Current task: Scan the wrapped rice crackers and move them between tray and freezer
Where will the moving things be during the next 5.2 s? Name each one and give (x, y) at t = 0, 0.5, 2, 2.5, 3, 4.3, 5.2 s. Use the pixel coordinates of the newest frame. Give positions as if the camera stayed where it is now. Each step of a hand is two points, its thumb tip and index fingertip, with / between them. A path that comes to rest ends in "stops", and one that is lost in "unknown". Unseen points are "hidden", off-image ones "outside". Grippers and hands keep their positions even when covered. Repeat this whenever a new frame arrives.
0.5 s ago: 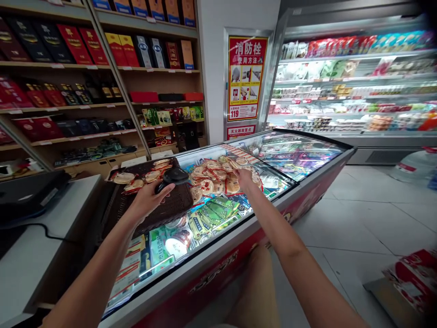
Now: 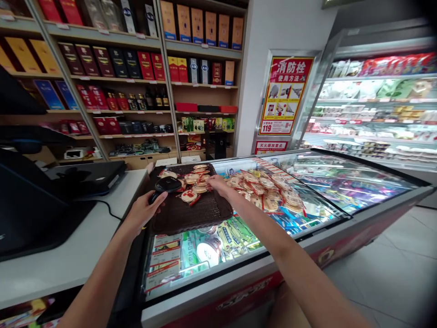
black handheld barcode scanner: (167, 185) (154, 193) (181, 177) (140, 193) (168, 189) (182, 184) (173, 191)
wrapped rice cracker: (201, 188) (198, 189) (236, 180) hidden hidden hidden hidden
left hand: (169, 192)/(165, 200) (156, 201)/(153, 210) (184, 185)/(178, 192) (141, 200)/(140, 210) (169, 198)/(165, 205) (184, 193)/(178, 199) (175, 199)/(171, 204)
right hand: (205, 179)/(208, 179) (198, 181)/(198, 182) (230, 175)/(234, 175) unknown

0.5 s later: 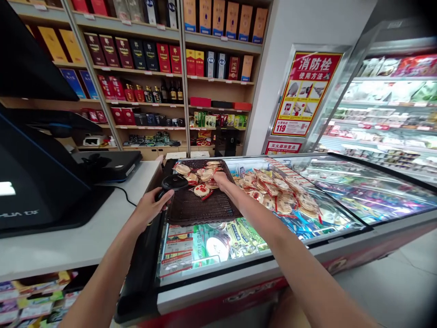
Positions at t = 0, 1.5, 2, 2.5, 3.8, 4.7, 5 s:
black handheld barcode scanner: (173, 183) (200, 170) (160, 182) (187, 180) (200, 177) (191, 182) (223, 178)
wrapped rice cracker: (212, 183) (251, 178) hidden hidden hidden hidden hidden
wrapped rice cracker: (201, 190) (201, 190) (201, 190) (201, 190) (201, 190) (210, 186) (237, 185)
left hand: (176, 191)/(171, 199) (203, 177)/(195, 184) (162, 189)/(159, 198) (189, 189)/(183, 196) (203, 185)/(195, 191) (194, 190)/(187, 196) (228, 186)/(218, 192)
right hand: (213, 175)/(213, 176) (246, 172)/(250, 172) unknown

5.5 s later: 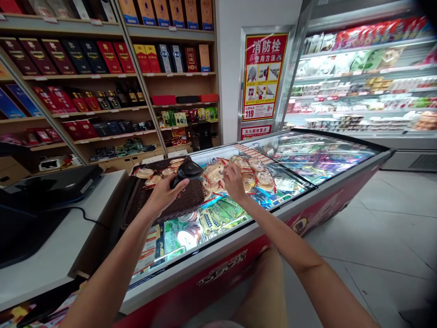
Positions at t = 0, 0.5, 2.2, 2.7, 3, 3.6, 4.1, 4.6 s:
black handheld barcode scanner: (189, 170) (194, 178) (138, 188) (185, 176) (201, 177) (159, 182) (117, 194) (109, 186)
wrapped rice cracker: (178, 178) (178, 178) hidden (206, 175) (213, 173) (201, 171) hidden hidden
left hand: (191, 180)/(185, 185) (194, 186)/(191, 191) (136, 194)/(137, 202) (185, 183)/(181, 189) (200, 186)/(196, 189) (158, 188)/(157, 195) (116, 198)/(118, 208) (108, 191)/(111, 200)
right hand: (225, 174)/(221, 175) (217, 178)/(213, 181) unknown

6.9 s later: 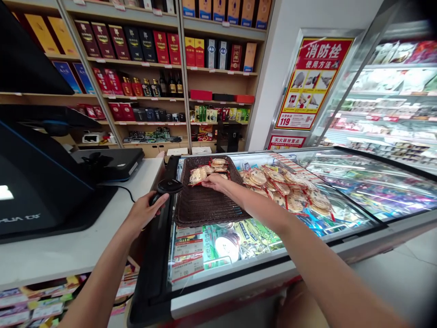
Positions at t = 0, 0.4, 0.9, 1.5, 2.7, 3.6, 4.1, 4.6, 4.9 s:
black handheld barcode scanner: (168, 187) (216, 173) (274, 170) (223, 169) (179, 181) (276, 185) (245, 181) (187, 177) (177, 180)
wrapped rice cracker: (198, 176) (237, 166) (275, 173) (266, 174) hidden hidden hidden hidden hidden
wrapped rice cracker: (207, 181) (207, 181) (207, 181) hidden hidden (285, 191) (273, 206) hidden hidden
left hand: (170, 194)/(164, 203) (221, 181)/(211, 187) (279, 178)/(262, 184) (230, 176)/(217, 182) (184, 189)/(178, 198) (282, 195)/(267, 196) (249, 189)/(236, 193) (190, 183)/(184, 192) (180, 186)/(176, 195)
right hand: (238, 193)/(228, 187) (242, 174)/(251, 178) (283, 181)/(289, 188) (264, 171)/(267, 170) unknown

